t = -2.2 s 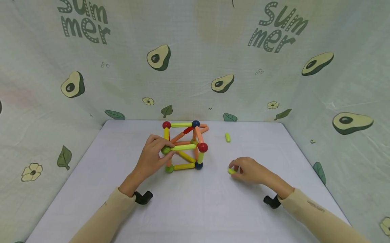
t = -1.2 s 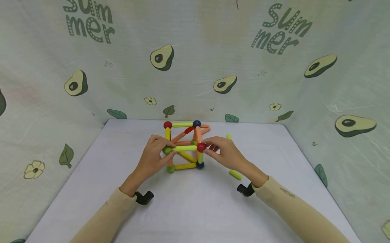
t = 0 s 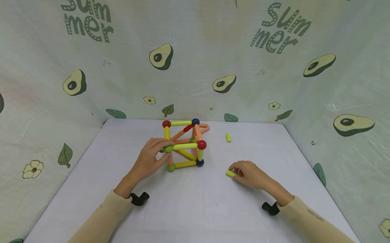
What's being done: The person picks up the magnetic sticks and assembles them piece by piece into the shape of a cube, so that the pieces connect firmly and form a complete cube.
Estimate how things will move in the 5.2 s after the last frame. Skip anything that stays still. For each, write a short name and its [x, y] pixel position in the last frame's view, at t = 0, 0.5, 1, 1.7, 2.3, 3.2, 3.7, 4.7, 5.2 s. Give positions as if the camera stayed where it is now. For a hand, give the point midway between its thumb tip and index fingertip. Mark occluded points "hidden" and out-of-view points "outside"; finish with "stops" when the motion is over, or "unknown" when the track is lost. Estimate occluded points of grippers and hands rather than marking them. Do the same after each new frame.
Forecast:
short lime-green magnetic stick: [232, 174] [195, 162] [177, 155] stops
long salmon-orange magnetic stick: [205, 130] [205, 130] [205, 130] [205, 130] [205, 130] [205, 135] [212, 146] [193, 161] [191, 160]
right hand: [232, 177] [196, 165] [178, 158] [185, 160] [215, 142] [208, 137] [217, 148] [195, 167] [193, 165]

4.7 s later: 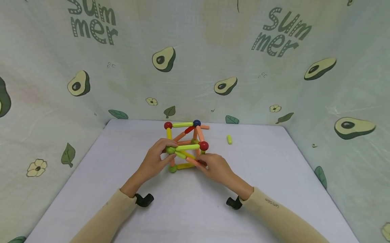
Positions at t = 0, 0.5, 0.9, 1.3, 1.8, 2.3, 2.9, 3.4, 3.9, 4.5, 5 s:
short lime-green magnetic stick: [180, 155] [180, 154] [180, 154] [181, 154] [182, 153] [181, 153] [180, 153] [180, 155] [187, 160] stops
left hand: [176, 153] [177, 153] [177, 153] [178, 153] [178, 152] [178, 152] [176, 152] [176, 156] [183, 162] [174, 151] [168, 136]
right hand: [196, 167] [195, 165] [194, 163] [194, 161] [193, 160] [208, 154] [204, 154] [212, 152] [232, 140] stops

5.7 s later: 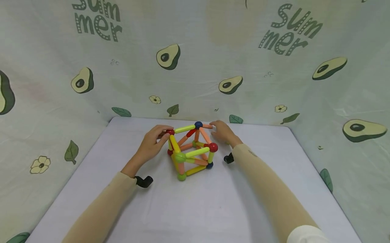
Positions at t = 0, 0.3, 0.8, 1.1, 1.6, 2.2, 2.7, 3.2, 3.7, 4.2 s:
short lime-green magnetic stick: hidden hidden hidden hidden [233, 143] [233, 143] [233, 143] [232, 142] [232, 142] [227, 134]
long salmon-orange magnetic stick: [207, 126] [204, 126] [207, 132] [210, 134] [216, 127] [191, 142] [185, 145] [189, 145] stops
left hand: [171, 133] [170, 135] [169, 137] [169, 138] [169, 141] [172, 146] [177, 145] [182, 146] stops
right hand: [212, 130] [205, 131] [212, 133] [213, 136] [220, 129] [195, 145] [189, 147] [208, 138] [235, 144] [228, 137]

